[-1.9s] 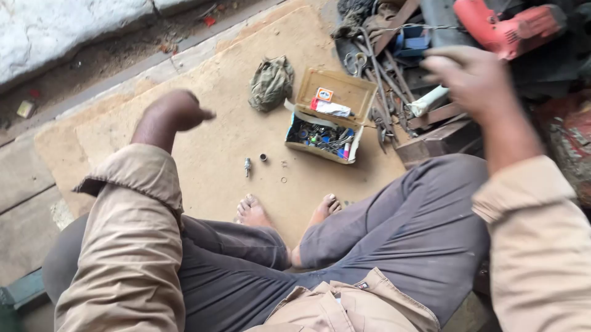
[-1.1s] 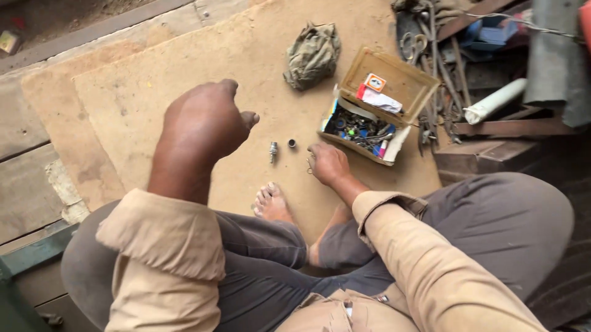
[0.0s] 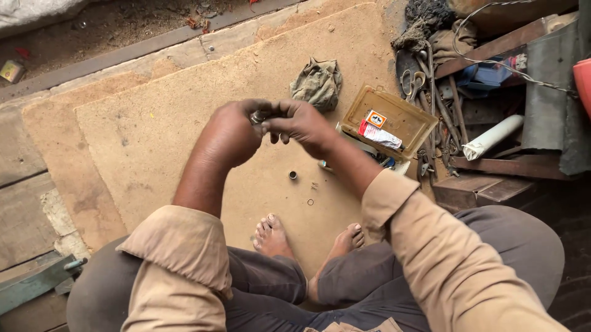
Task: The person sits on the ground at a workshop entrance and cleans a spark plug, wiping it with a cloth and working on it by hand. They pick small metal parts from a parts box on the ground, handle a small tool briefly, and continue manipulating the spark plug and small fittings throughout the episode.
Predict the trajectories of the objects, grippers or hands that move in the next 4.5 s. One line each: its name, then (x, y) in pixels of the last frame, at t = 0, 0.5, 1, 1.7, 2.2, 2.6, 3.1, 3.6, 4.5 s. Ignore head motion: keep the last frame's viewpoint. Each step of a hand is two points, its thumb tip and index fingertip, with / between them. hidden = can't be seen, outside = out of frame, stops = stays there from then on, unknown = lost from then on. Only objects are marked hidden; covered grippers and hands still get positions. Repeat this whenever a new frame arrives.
silver spark plug-like metal fitting: (258, 118) (248, 103) (249, 90) (287, 154) (296, 163) (316, 165) (309, 162) (299, 171) (274, 186)
olive green cloth: (317, 84) (317, 84) outside (336, 136) (316, 179) (323, 197) (323, 205) (320, 198) (335, 170)
left hand: (267, 128)/(267, 106) (240, 114)/(241, 106) (247, 96)/(240, 85) (266, 143)/(286, 155) (292, 153)/(308, 164) (315, 176)/(307, 169) (311, 163)/(313, 159) (297, 143)/(290, 176) (265, 145)/(272, 190)
right hand: (266, 126)/(261, 116) (316, 90)/(316, 87) (341, 37)/(336, 16) (372, 117)/(378, 108) (315, 165)/(313, 143) (320, 153)/(316, 149) (328, 164)/(323, 159) (313, 197)/(320, 179) (337, 183)/(344, 167)

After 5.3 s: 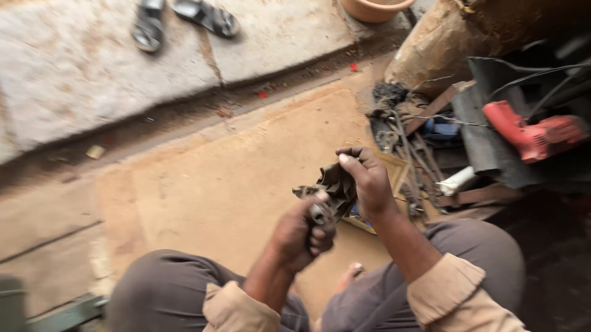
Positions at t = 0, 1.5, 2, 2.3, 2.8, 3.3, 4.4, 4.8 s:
silver spark plug-like metal fitting: (319, 214) (298, 194) (299, 184) (278, 174) (273, 176) (276, 172) (271, 159) (253, 152)
olive green cloth: (334, 187) (322, 179) (322, 188) (305, 189) (293, 195) (343, 101) (363, 128) (363, 128)
dark frayed rag: (388, 96) (388, 96) (388, 96) (388, 96) (388, 96) (388, 96) (389, 56) (330, 20)
left hand: (322, 195)/(319, 218) (282, 175)/(298, 191) (283, 169)/(303, 178) (260, 158)/(280, 168) (258, 153)/(276, 168) (261, 156)/(271, 163) (257, 142)/(273, 155) (234, 141)/(253, 149)
right hand: (345, 158)/(340, 153) (346, 163)/(342, 161) (333, 173)/(331, 171) (325, 190)/(323, 187) (288, 195)/(282, 180) (353, 101)/(355, 100) (412, 43)/(412, 32) (345, 45)/(346, 36)

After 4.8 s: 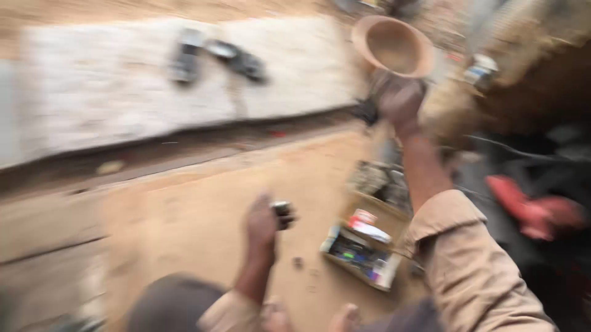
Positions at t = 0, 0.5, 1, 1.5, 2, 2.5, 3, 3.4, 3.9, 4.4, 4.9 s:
silver spark plug-like metal fitting: (280, 209) (276, 214) (295, 217) (307, 216) (297, 210) (293, 209) (304, 216) (311, 223) (302, 219) (301, 219) (296, 216)
dark frayed rag: (371, 103) (301, 203) (336, 223) (335, 241) (337, 239) (324, 243) (318, 261) (324, 250) (309, 225) (313, 226) (323, 254)
left hand: (263, 197)/(279, 206) (265, 202)/(276, 210) (291, 216)/(294, 212) (290, 204)/(305, 216) (279, 197)/(293, 212) (281, 195)/(291, 214) (294, 202)/(300, 217) (300, 206)/(303, 224) (294, 204)/(300, 223) (299, 208)/(299, 219) (290, 206)/(291, 217)
right hand: (379, 124)/(381, 116) (305, 198)/(301, 189) (344, 189)/(336, 181) (335, 206)/(328, 199) (326, 208)/(322, 200) (312, 221)/(308, 206) (315, 223)/(315, 218) (323, 214)/(316, 214) (306, 217)/(308, 207) (312, 209)/(313, 207) (311, 228)/(311, 218)

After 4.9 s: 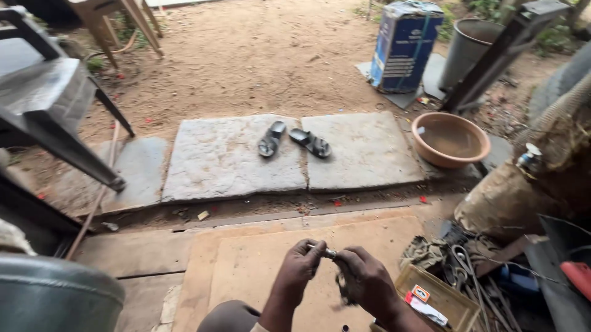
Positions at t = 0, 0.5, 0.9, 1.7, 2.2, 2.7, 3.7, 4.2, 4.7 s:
silver spark plug-like metal fitting: (327, 253) (334, 257) (334, 257) (335, 262) (338, 266) (335, 264) stops
dark frayed rag: (345, 285) (358, 294) (350, 310) (357, 309) (367, 280) (345, 327) (341, 308) (359, 306) (346, 301)
left hand: (322, 243)/(323, 254) (330, 251)/(332, 255) (331, 254)/(335, 251) (336, 269)/(335, 258) (336, 275)/(337, 259) (332, 270)/(330, 257) (327, 259)/(332, 269) (335, 273)/(333, 250) (330, 272)/(329, 257)
right hand: (339, 263)/(339, 254) (345, 265)/(343, 261) (347, 258)/(343, 256) (349, 266)/(346, 264) (348, 268)/(349, 265) (350, 265)/(349, 271) (351, 264)/(348, 268) stops

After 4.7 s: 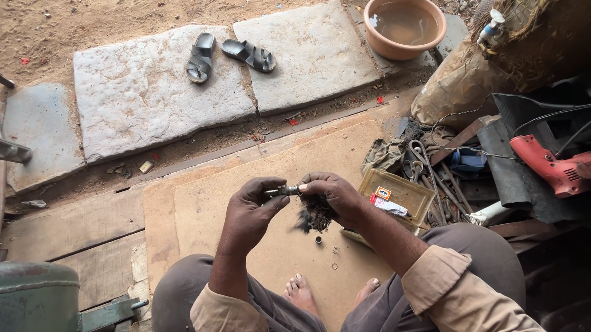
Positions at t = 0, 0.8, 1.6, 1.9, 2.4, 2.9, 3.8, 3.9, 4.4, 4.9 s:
silver spark plug-like metal fitting: (288, 191) (302, 207) (262, 184) (263, 185) (262, 182) (263, 182) (261, 179) (262, 178) (260, 179) (267, 179)
dark frayed rag: (315, 215) (389, 150) stops
short dark metal sleeve: (319, 240) (319, 240) (319, 240) (319, 240) (318, 239) (320, 238) (319, 258) stops
tiny metal pin: hidden hidden hidden hidden hidden hidden (322, 242) (322, 241) (321, 239) (327, 227)
left hand: (286, 198)/(283, 184) (291, 212)/(298, 194) (271, 178)/(265, 186) (270, 181)/(265, 186) (268, 180)/(262, 184) (268, 180)/(262, 184) (259, 182)/(257, 173) (260, 181)/(258, 174) (259, 183)/(257, 175) (264, 181)/(264, 180)
right hand: (305, 187)/(301, 192) (415, 96)/(431, 72) (336, 217)/(338, 213) (334, 244)/(333, 240) (319, 249)/(322, 235) (319, 243)/(321, 237) (324, 246)/(326, 243) (323, 242)/(326, 241) (321, 240)/(325, 240) (331, 241)/(333, 242)

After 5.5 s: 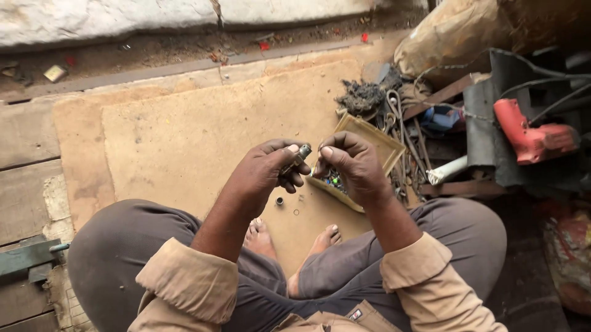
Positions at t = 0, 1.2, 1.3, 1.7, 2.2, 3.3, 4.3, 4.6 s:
silver spark plug-like metal fitting: (300, 155) (306, 159) (308, 158) (308, 158) (310, 151) (312, 155) stops
left hand: (294, 150)/(308, 151) (303, 152)/(312, 158) (303, 151)/(313, 159) (300, 151)/(312, 161) (303, 150)/(312, 154) (312, 161)/(313, 118) (311, 161)/(315, 129) (308, 162)/(315, 132)
right hand: (329, 152)/(325, 148) (317, 157)/(317, 152) (321, 154)/(319, 150) (325, 149)/(323, 143) (330, 146)/(326, 143) (337, 152)/(327, 149) (329, 157)/(313, 156) (328, 158)/(311, 154)

